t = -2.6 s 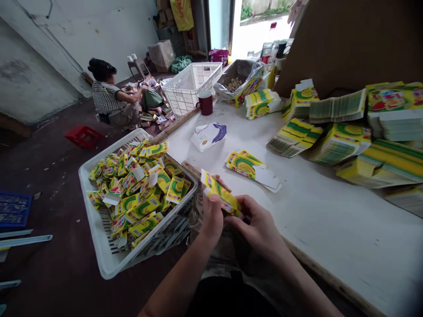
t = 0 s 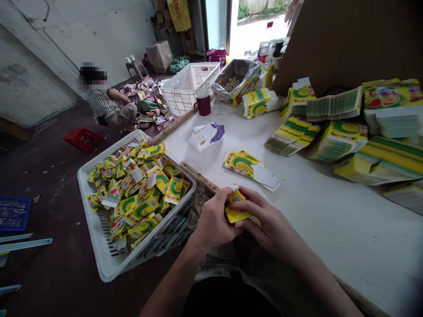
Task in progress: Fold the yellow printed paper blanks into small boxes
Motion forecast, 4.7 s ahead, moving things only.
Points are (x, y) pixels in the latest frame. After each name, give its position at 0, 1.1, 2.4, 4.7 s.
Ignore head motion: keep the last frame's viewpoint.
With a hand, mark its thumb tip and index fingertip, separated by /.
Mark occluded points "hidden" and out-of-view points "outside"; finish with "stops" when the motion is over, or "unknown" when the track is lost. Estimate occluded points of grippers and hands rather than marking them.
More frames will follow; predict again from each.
yellow printed paper box: (248, 166) (248, 166) (248, 166) (218, 197)
left hand: (246, 222)/(237, 191) (243, 220)/(224, 187) (242, 226)/(232, 189) (212, 197)/(221, 189)
right hand: (240, 218)/(231, 209) (244, 207)/(239, 180) (241, 220)/(229, 214) (234, 214)/(240, 197)

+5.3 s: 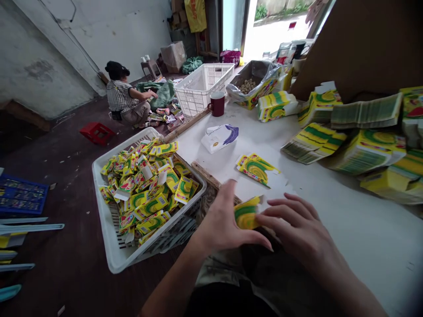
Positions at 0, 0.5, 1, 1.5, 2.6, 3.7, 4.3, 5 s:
yellow printed paper box: (247, 214) (259, 217) (253, 214) (250, 210) (253, 201) (169, 177) hidden hidden
yellow printed paper box: (256, 170) (256, 170) (256, 170) (256, 170) (256, 170) (236, 178) (238, 174) (220, 202)
left hand: (273, 244)/(245, 182) (274, 242)/(252, 198) (262, 232)/(245, 193) (255, 228)/(244, 203) (261, 220)/(244, 193) (187, 177)/(163, 169) (217, 188)/(211, 178) (203, 188)/(226, 193)
right hand: (269, 225)/(258, 220) (259, 210)/(243, 201) (266, 218)/(246, 205) (260, 219)/(248, 219) (279, 197)/(279, 173) (253, 195)/(256, 183) (244, 188)/(248, 182) (229, 228)/(238, 216)

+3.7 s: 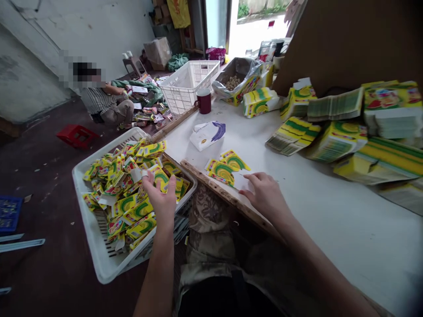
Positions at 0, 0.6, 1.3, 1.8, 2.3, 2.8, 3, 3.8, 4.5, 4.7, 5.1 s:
yellow printed paper box: (223, 173) (225, 169) (205, 195) (238, 188) (260, 208) (257, 211) (254, 206) (234, 207) (231, 202) (226, 200) (223, 194)
left hand: (176, 176)/(151, 170) (206, 184)/(200, 175) (190, 186)/(214, 188) (229, 197)/(221, 176) (257, 221)/(239, 185) (252, 226)/(254, 198) (246, 218)/(239, 191) (234, 220)/(226, 196) (231, 216)/(227, 192) (225, 213)/(222, 191) (224, 203)/(217, 185)
right hand: (242, 189)/(244, 177) (233, 183)/(237, 177) (219, 222)/(227, 210) (258, 197)/(253, 195) (263, 194)/(275, 169) (248, 218)/(241, 186) (254, 208)/(242, 184) (238, 215)/(232, 211) (238, 213)/(231, 204) (226, 216)/(227, 183) (229, 194)/(231, 171)

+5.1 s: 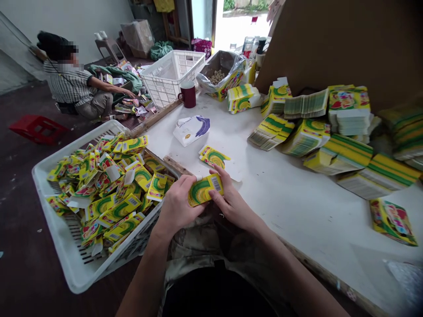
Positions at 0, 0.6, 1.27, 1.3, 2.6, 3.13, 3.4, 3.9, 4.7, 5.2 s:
yellow printed paper box: (204, 189) (131, 143) hidden hidden hidden hidden hidden hidden hidden hidden
yellow printed paper box: (215, 158) (214, 157) (197, 208) (200, 208) (239, 216) (218, 206) (217, 209) (167, 209) (89, 210) (89, 210)
yellow printed paper box: hidden hidden (219, 160) (219, 160) (219, 160) (219, 160) (219, 160) (218, 159) (164, 213) (210, 208)
left hand: (206, 198)/(200, 180) (172, 174)/(158, 165) unknown
right hand: (211, 189)/(213, 166) (220, 168)/(224, 163) (209, 247)/(219, 223) (213, 245)/(222, 222) (270, 222)/(253, 189) (238, 235)/(223, 226) (231, 234)/(220, 225) (222, 165)/(226, 160) (181, 251)/(193, 225) (229, 216)/(224, 215)

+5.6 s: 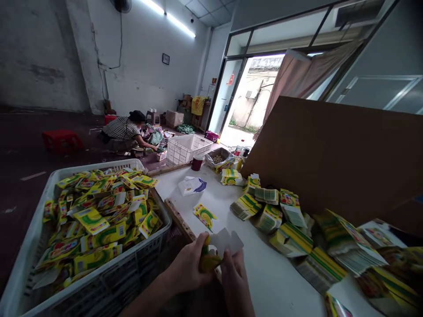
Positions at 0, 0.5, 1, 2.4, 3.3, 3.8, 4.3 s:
yellow printed paper box: (214, 252) (209, 253) (215, 264) hidden hidden hidden hidden
yellow printed paper box: (205, 216) (205, 216) (205, 216) (187, 232) (212, 252) (204, 256) (200, 265)
left hand: (212, 275)/(211, 241) (210, 278)/(217, 247) (209, 283)/(214, 246) (186, 222)/(190, 222) (214, 275)/(211, 235) (209, 284)/(203, 242) (198, 284)/(200, 249)
right hand: (227, 250)/(229, 234) (214, 264)/(212, 240) (218, 277)/(211, 266) (192, 251)/(196, 246) (218, 246)/(206, 239) (204, 271)/(197, 254) (194, 272)/(190, 262)

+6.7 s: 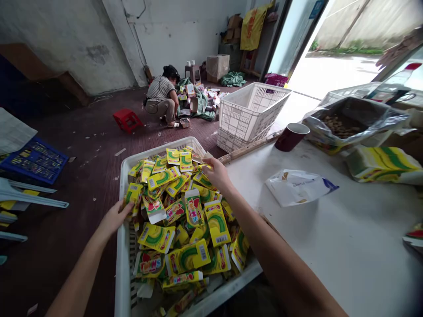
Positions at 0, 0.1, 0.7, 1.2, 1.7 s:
white plastic crate of yellow boxes: (184, 231) (184, 231) (184, 231) (181, 229) (172, 208)
yellow printed paper box: (202, 164) (206, 173) (213, 190) hidden hidden
left hand: (131, 203)/(130, 202) (134, 211)/(133, 208) (157, 219)/(152, 205) (130, 297)/(124, 281) (121, 267)/(115, 258)
right hand: (203, 167)/(203, 161) (204, 172)/(203, 165) (210, 234)/(204, 213) (248, 259)/(261, 234) (226, 238)/(231, 218)

